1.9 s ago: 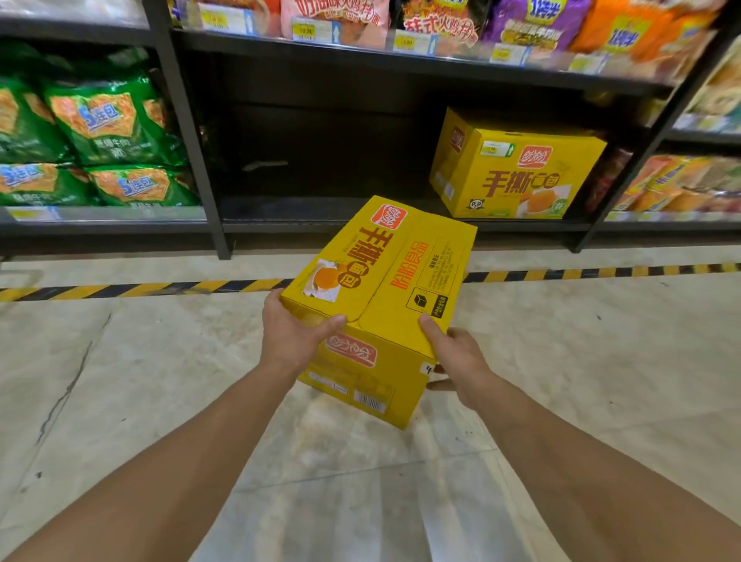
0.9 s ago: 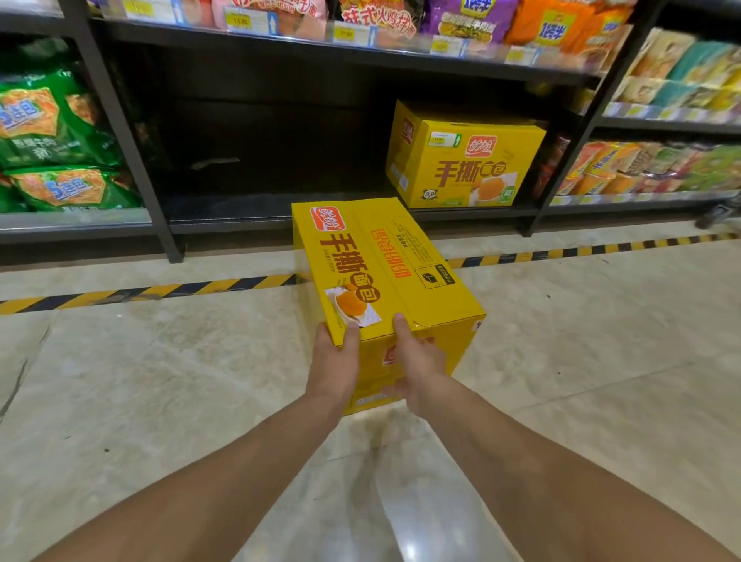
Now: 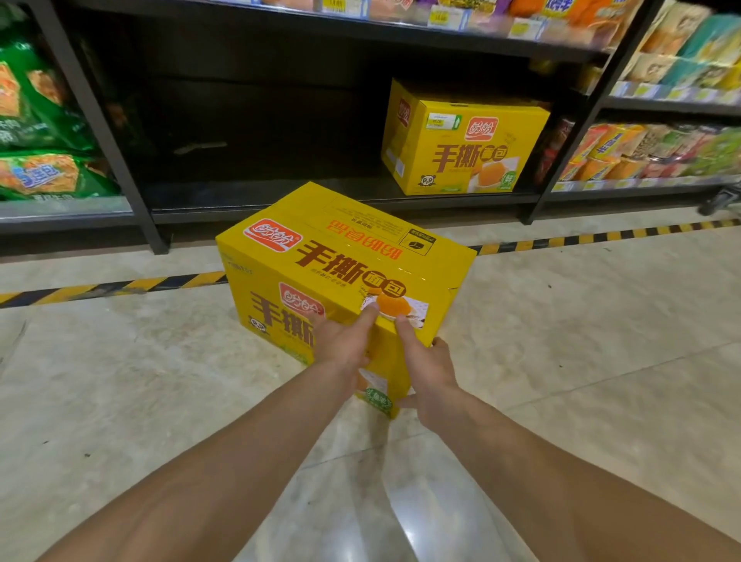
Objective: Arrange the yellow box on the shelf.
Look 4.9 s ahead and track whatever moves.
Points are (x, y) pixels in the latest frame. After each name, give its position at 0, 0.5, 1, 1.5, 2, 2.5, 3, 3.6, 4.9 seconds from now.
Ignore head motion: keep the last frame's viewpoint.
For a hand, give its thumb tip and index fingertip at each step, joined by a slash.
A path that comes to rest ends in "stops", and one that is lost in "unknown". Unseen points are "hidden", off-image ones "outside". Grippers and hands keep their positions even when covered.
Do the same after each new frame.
yellow bread carton: (347, 290) (353, 286) (363, 289) (401, 289) (394, 299) (392, 300) (388, 302) (378, 295) (365, 309)
left hand: (376, 302)/(311, 312) (319, 287)/(222, 273) (316, 293)/(230, 282) (330, 334)/(304, 320) (338, 369)/(284, 324) (379, 375)/(305, 298) (335, 332)/(299, 292) (287, 308)/(273, 291) (277, 345)/(233, 329)
right hand: (402, 317)/(422, 337) (437, 304)/(436, 311) (453, 287)/(464, 332) (365, 278)/(393, 314) (405, 306)/(414, 317) (408, 308)/(416, 320) (369, 309)/(399, 333) (450, 304)/(506, 317) (434, 370)/(467, 359)

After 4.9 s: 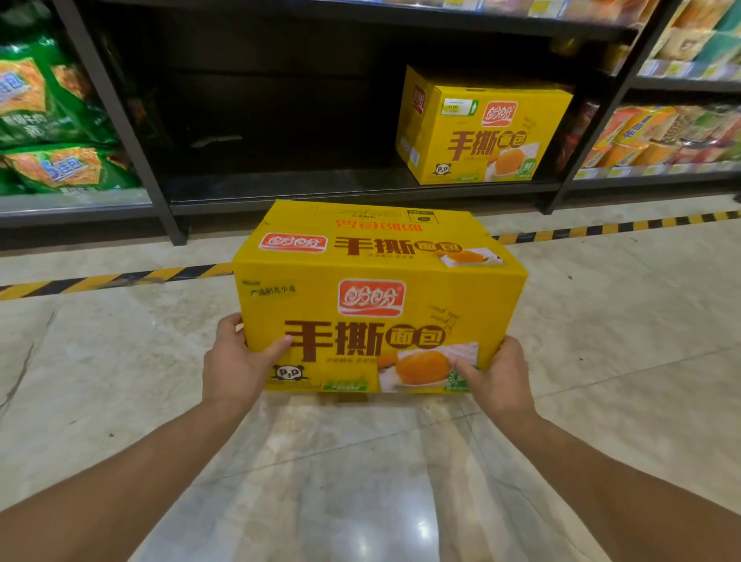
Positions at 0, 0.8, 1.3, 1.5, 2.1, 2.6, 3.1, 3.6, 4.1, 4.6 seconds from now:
yellow bread carton: (377, 297) (373, 218) (372, 219) (372, 219) (375, 282) (371, 312) (370, 314) (346, 265) (276, 166) (283, 120)
left hand: (289, 331)/(247, 315) (287, 230)/(274, 215) (287, 210)/(281, 201) (287, 219)/(276, 210) (286, 318)/(258, 283) (278, 373)/(255, 349) (276, 299)/(252, 296) (242, 244)/(225, 242) (152, 132)/(142, 137) (192, 65)/(171, 78)
right hand: (447, 359)/(482, 349) (456, 236)/(472, 236) (452, 216)/(466, 220) (454, 225)/(469, 228) (456, 321)/(487, 298) (454, 380)/(465, 359) (475, 318)/(480, 327) (444, 257)/(454, 259) (367, 150)/(383, 161) (375, 94)/(384, 114)

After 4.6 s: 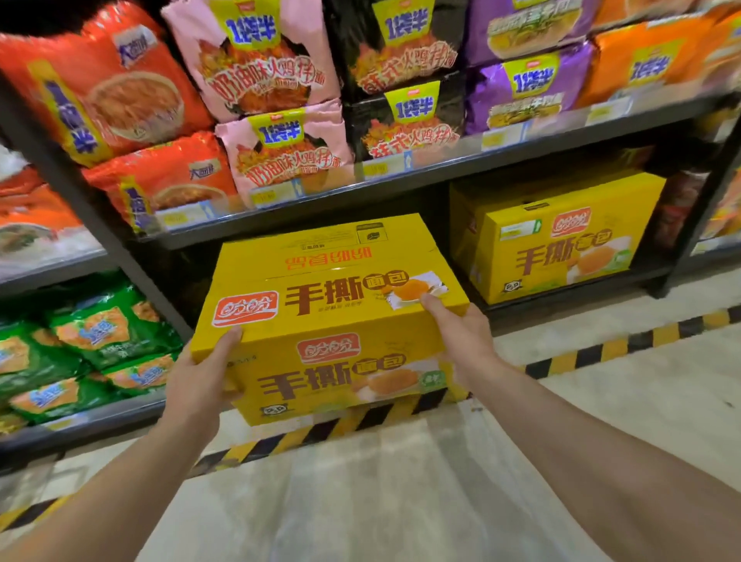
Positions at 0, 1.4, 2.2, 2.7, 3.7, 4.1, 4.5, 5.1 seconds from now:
yellow bread carton: (330, 319) (341, 297) (333, 283) stops
left hand: (234, 325)/(218, 328) (291, 342)/(254, 327) (296, 329)/(262, 324) (389, 335)/(367, 321) (533, 311)/(501, 293) (572, 273)/(540, 248) (537, 218)/(481, 224) (531, 216)/(519, 224)
right hand: (424, 290)/(437, 301) (398, 319)/(422, 293) (390, 299)/(418, 281) (439, 335)/(455, 304) (542, 321)/(540, 294) (612, 280)/(613, 253) (640, 195)/(669, 189) (644, 186)/(659, 194)

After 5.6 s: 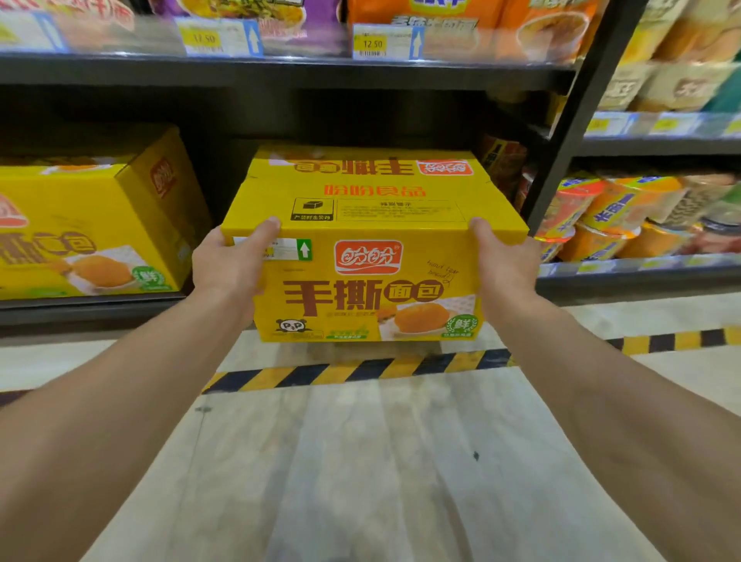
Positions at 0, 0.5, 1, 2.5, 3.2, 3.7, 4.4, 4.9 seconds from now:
yellow bread carton: (370, 246) (378, 296) (392, 393) (413, 406) (394, 413) (420, 425) (473, 438) (467, 427)
left hand: (270, 212)/(260, 222) (232, 291)/(226, 302) (266, 431)/(259, 421) (333, 553)/(316, 530) (296, 475)/(255, 426) (323, 501)/(295, 496) outside (451, 540)/(376, 474)
right hand: (477, 215)/(505, 231) (514, 300)/(551, 315) (525, 428)/(562, 439) (376, 513)/(441, 466) (465, 511)/(474, 484) (576, 551)/(537, 533) outside outside/(590, 540)

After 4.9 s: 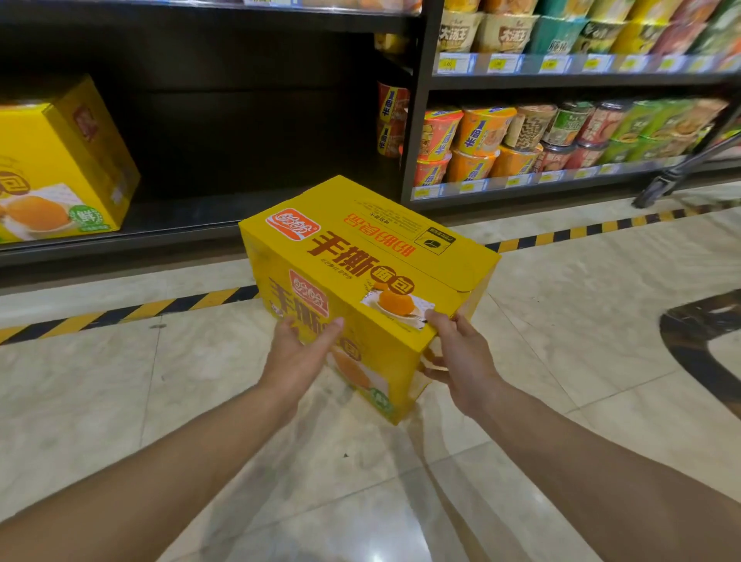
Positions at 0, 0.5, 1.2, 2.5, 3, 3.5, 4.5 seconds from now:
left hand: (339, 311)/(296, 304) (282, 270)/(202, 248) (304, 295)/(244, 282) (341, 384)/(289, 322) (301, 346)/(273, 302) (274, 324)/(258, 300) (269, 338)/(256, 325)
right hand: (426, 312)/(428, 310) (456, 290)/(455, 281) (466, 285)/(488, 321) (400, 305)/(408, 306) (335, 309)/(384, 321) (412, 343)/(470, 342) (448, 334)/(454, 332)

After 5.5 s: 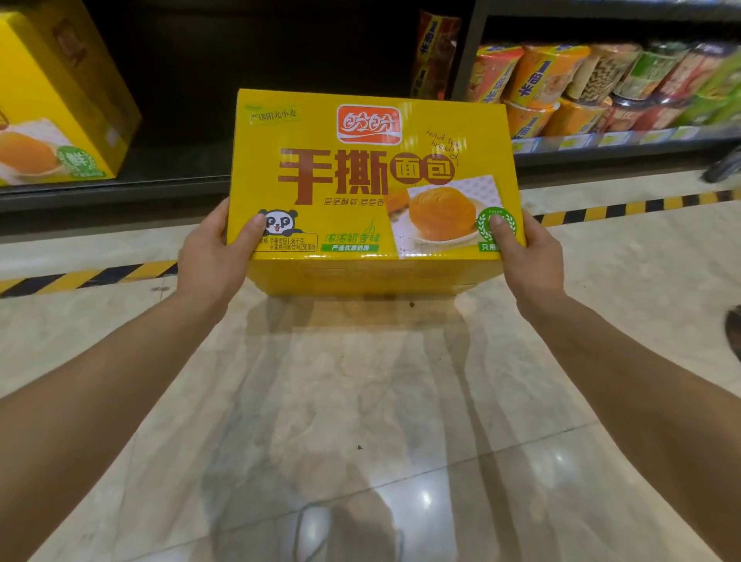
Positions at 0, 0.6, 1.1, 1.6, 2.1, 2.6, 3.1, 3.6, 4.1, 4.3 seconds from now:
yellow bread carton: (373, 192) (377, 222) (376, 296) (372, 315) (377, 321) (319, 244) (211, 86) (254, 74) (285, 73) (284, 79)
left hand: (259, 211)/(248, 193) (262, 277)/(228, 250) (264, 374)/(222, 356) (264, 402)/(241, 374) (241, 315)/(233, 308) (170, 239)/(163, 244) (45, 79)/(53, 94) (127, 48)/(121, 69) (172, 34)/(157, 65) (219, 101)/(167, 83)
right hand: (496, 212)/(502, 203) (499, 273)/(512, 247) (489, 361)/(511, 340) (473, 400)/(485, 364) (514, 337)/(510, 322) (465, 246)/(470, 250) (366, 82)/(385, 95) (369, 57)/(385, 79) (378, 47)/(389, 74) (367, 102)/(393, 93)

